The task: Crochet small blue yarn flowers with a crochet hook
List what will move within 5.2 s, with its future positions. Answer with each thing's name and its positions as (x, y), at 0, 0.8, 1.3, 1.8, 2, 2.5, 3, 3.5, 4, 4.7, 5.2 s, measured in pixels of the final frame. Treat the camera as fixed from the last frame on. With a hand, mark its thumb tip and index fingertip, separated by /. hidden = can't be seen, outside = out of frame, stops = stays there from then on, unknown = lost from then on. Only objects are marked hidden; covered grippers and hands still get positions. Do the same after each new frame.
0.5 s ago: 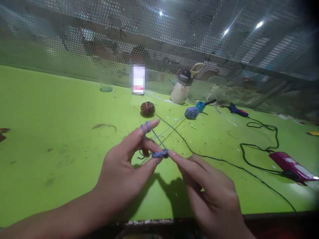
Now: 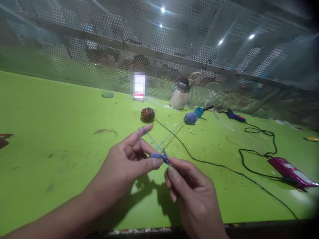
blue crocheted flower: (159, 157) (163, 170) (165, 168) (164, 167) (162, 166) (161, 170) (162, 170) (159, 168) (159, 161) (164, 169) (163, 169)
green-handled crochet hook: (168, 165) (180, 175) (178, 168) (179, 168) (176, 169) (173, 169) (175, 169) (171, 169) (170, 165) (178, 168) (178, 171)
left hand: (164, 161)/(151, 127) (168, 162)/(164, 136) (168, 165)/(170, 142) (167, 164)/(169, 144) (165, 163)/(167, 140) (169, 166)/(167, 142) (171, 169)/(170, 143) (165, 167)/(170, 143) (166, 162)/(166, 136) (170, 171)/(169, 138) (173, 169)/(172, 143)
right hand: (169, 170)/(164, 160) (185, 182)/(171, 168) (181, 175)/(173, 162) (181, 173)/(173, 160) (178, 172)/(169, 156) (175, 174)/(168, 159) (177, 174)/(166, 162) (170, 173)/(161, 165) (169, 170)/(166, 160) (191, 182)/(180, 172) (188, 180)/(179, 175)

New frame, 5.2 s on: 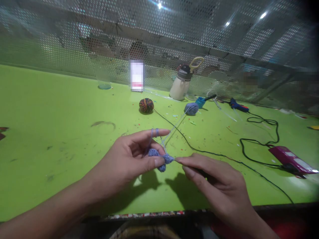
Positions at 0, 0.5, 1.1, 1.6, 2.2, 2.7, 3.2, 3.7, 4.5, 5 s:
blue crocheted flower: (160, 159) (160, 159) (160, 155) (158, 152) (154, 146) (153, 144) (152, 144) (153, 144) (153, 146) (154, 149)
green-handled crochet hook: (176, 161) (175, 164) (176, 156) (172, 151) (166, 144) (165, 142) (165, 142) (166, 142) (165, 145) (165, 147)
left hand: (170, 159)/(170, 132) (169, 159)/(171, 141) (169, 156)/(169, 134) (165, 157)/(164, 132) (164, 151)/(159, 127) (163, 148)/(157, 125) (163, 147)/(156, 126) (160, 148)/(156, 126) (161, 149)/(159, 127) (157, 149)/(162, 126)
right hand: (186, 169)/(176, 164) (177, 169)/(171, 167) (178, 163)/(169, 145) (173, 158)/(160, 143) (166, 148)/(155, 139) (164, 143)/(160, 139) (165, 142)/(164, 141) (166, 144)/(159, 135) (165, 147)/(154, 135) (163, 149)/(155, 140)

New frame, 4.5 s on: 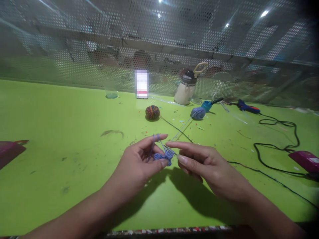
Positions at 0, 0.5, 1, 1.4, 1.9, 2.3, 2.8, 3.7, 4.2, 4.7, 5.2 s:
blue crocheted flower: (164, 157) (165, 159) (169, 156) (169, 159) (178, 165) (174, 161) (174, 165) (173, 168) (171, 164) (172, 159) (170, 164)
green-handled crochet hook: (176, 155) (176, 158) (177, 147) (178, 149) (188, 160) (183, 158) (188, 164) (177, 167) (180, 166) (182, 166) (202, 172)
left hand: (173, 160)/(169, 137) (167, 159)/(171, 135) (174, 157)/(168, 131) (175, 159)/(164, 128) (181, 166)/(163, 128) (179, 160)/(163, 127) (177, 159)/(164, 130) (177, 163)/(167, 130) (173, 166)/(173, 130) (178, 163)/(154, 121) (173, 158)/(160, 126)
right hand: (176, 157)/(164, 145) (174, 160)/(165, 149) (181, 158)/(176, 141) (181, 162)/(177, 145) (192, 168)/(186, 154) (187, 167)/(181, 153) (192, 171)/(183, 159) (211, 179)/(177, 167) (207, 183)/(176, 161) (184, 176)/(177, 160) (201, 184)/(179, 164)

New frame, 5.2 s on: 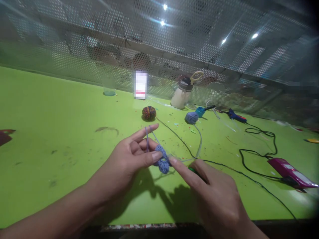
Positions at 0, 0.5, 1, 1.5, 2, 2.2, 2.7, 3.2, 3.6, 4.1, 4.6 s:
green-handled crochet hook: (191, 169) (182, 166) (178, 165) (179, 166) (176, 167) (174, 167) (176, 165) (181, 168) stops
left hand: (166, 154)/(156, 125) (169, 156)/(168, 132) (172, 160)/(167, 128) (172, 162)/(167, 130) (170, 163)/(173, 133) (163, 162)/(178, 139) (174, 159)/(164, 126) (173, 164)/(162, 129) (171, 165)/(162, 129) (166, 162)/(162, 128) (169, 165)/(161, 127)
right hand: (190, 181)/(171, 160) (183, 173)/(174, 159) (181, 172)/(172, 158) (181, 170)/(171, 158) (179, 172)/(168, 161) (174, 171)/(165, 163) (179, 172)/(174, 159) (185, 175)/(178, 162) (195, 181)/(182, 171) stops

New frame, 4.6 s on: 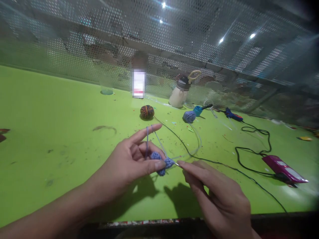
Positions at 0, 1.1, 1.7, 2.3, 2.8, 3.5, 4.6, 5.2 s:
blue crocheted flower: (161, 163) (162, 164) (162, 164) (159, 160) (157, 161) (160, 154) (161, 171) (161, 171)
green-handled crochet hook: (177, 165) (178, 171) (174, 164) (171, 162) (168, 160) (164, 157) (179, 170) (178, 167)
left hand: (166, 163)/(158, 126) (171, 166)/(163, 130) (171, 164)/(162, 130) (166, 157)/(158, 125) (168, 155)/(158, 126) (157, 156)/(170, 132) (169, 170)/(153, 122) (163, 171)/(153, 121)
right hand: (192, 177)/(179, 169) (180, 177)/(172, 173) (176, 169)/(171, 152) (170, 166)/(164, 152) (168, 164)/(162, 152) (163, 159)/(159, 150) (181, 176)/(172, 169) (190, 178)/(178, 169)

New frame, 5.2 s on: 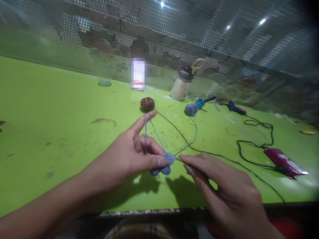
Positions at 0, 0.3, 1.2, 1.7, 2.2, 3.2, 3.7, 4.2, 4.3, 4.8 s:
blue crocheted flower: (162, 164) (162, 165) (158, 168) (162, 165) (159, 166) (164, 170) (156, 158) (156, 153) (156, 152) (157, 160)
green-handled crochet hook: (180, 160) (182, 161) (179, 166) (178, 163) (174, 165) (177, 164) (171, 158) (171, 159) (170, 158) (178, 159)
left hand: (164, 164)/(153, 113) (164, 161)/(155, 114) (165, 158)/(166, 124) (173, 165)/(168, 120) (169, 167)/(161, 115) (151, 132)/(148, 159) (168, 158)/(164, 116) (163, 159)/(173, 129) (164, 155)/(158, 117) (163, 160)/(163, 118)
right hand: (192, 171)/(179, 162) (195, 172)/(182, 163) (197, 176)/(184, 171) (180, 169)/(174, 164) (175, 169)/(166, 155) (183, 171)/(173, 161) (172, 162)/(164, 153) (171, 157)/(167, 149) (172, 157)/(167, 149) (182, 166)/(176, 161)

